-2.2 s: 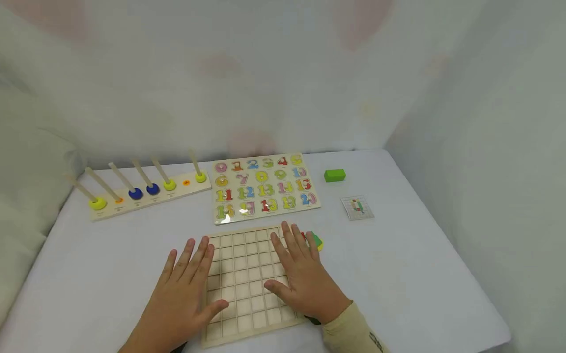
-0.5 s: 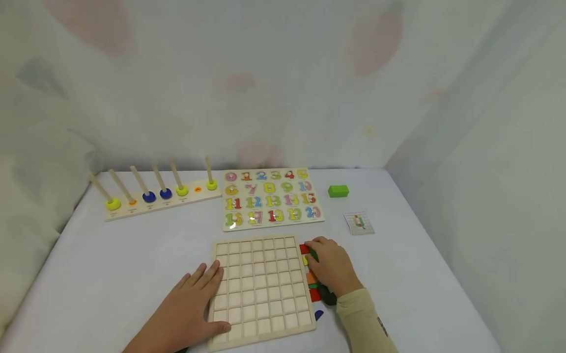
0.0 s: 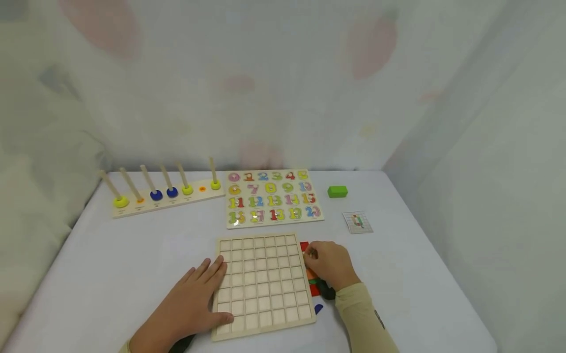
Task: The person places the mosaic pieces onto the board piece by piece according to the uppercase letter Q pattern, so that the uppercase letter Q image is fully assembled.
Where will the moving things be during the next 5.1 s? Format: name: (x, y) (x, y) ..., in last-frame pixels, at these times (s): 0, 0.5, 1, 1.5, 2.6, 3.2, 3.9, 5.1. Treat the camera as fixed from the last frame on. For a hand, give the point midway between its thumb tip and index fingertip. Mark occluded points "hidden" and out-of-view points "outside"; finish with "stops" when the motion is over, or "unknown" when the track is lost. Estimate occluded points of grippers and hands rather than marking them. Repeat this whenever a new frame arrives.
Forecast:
yellow quarter-circle tile: (306, 257) (306, 257) (306, 257) (306, 257) (302, 253) (286, 260) (284, 259) (248, 256)
right hand: (301, 259) (305, 258) (303, 253) (304, 247) (296, 257) (280, 263) (277, 264) (242, 259)

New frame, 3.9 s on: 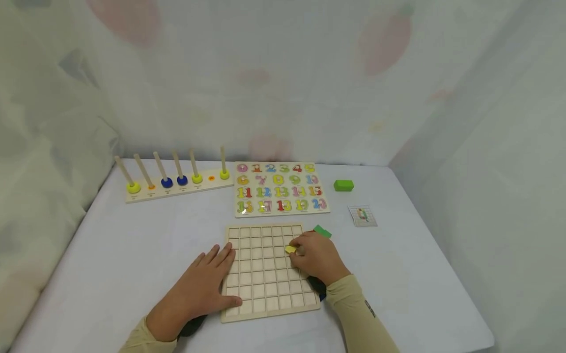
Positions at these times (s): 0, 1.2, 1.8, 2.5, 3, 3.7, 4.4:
yellow quarter-circle tile: (290, 249) (255, 245) stops
right hand: (284, 253) (249, 247) (283, 243) (310, 237) (313, 239) (313, 234) (308, 244)

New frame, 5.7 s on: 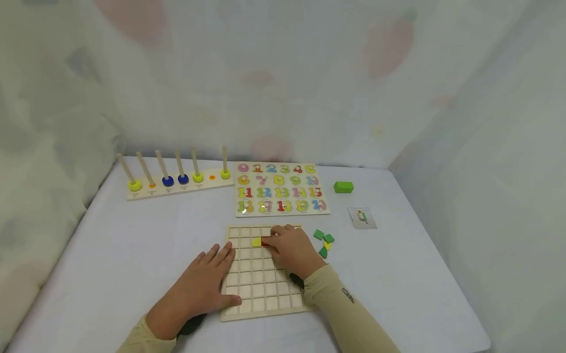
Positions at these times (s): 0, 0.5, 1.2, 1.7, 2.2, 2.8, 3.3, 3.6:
yellow quarter-circle tile: (327, 246) (327, 246) (327, 246) (327, 245) (327, 245) (329, 245) (326, 240) (302, 243)
right hand: (260, 245) (281, 241) (326, 229) (320, 236) (321, 248) (321, 248) (318, 242) (300, 246)

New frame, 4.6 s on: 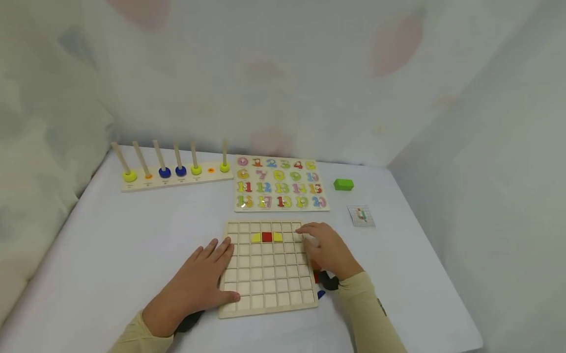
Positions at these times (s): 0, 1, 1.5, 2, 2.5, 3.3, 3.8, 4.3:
orange square tile: hidden (319, 253) (320, 252) (319, 247) (280, 252) (257, 248) stops
right hand: (293, 236) (311, 255) (312, 256) (312, 252) (271, 260) (257, 251) (314, 236) (316, 238)

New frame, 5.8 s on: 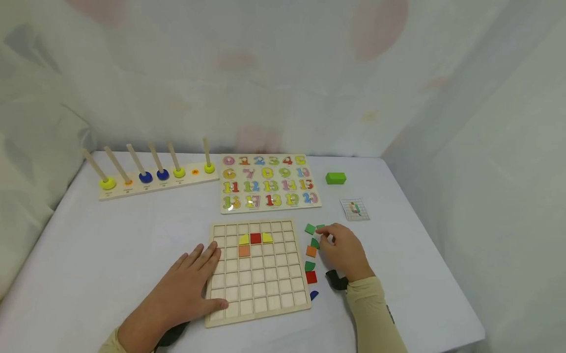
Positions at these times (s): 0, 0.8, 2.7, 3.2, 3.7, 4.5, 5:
green square tile: (320, 228) (323, 239) (268, 249) stops
green square tile: (310, 228) (310, 228) (310, 228) (310, 228) (312, 231) (269, 261) (270, 261)

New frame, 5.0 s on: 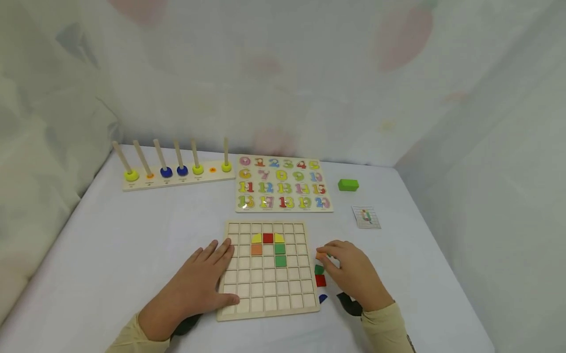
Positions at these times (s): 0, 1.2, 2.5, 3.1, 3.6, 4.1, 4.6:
orange square tile: (320, 256) (302, 257) (256, 261) stops
right hand: (310, 258) (293, 261) (305, 255) (322, 255) (318, 260) (314, 277) (318, 280)

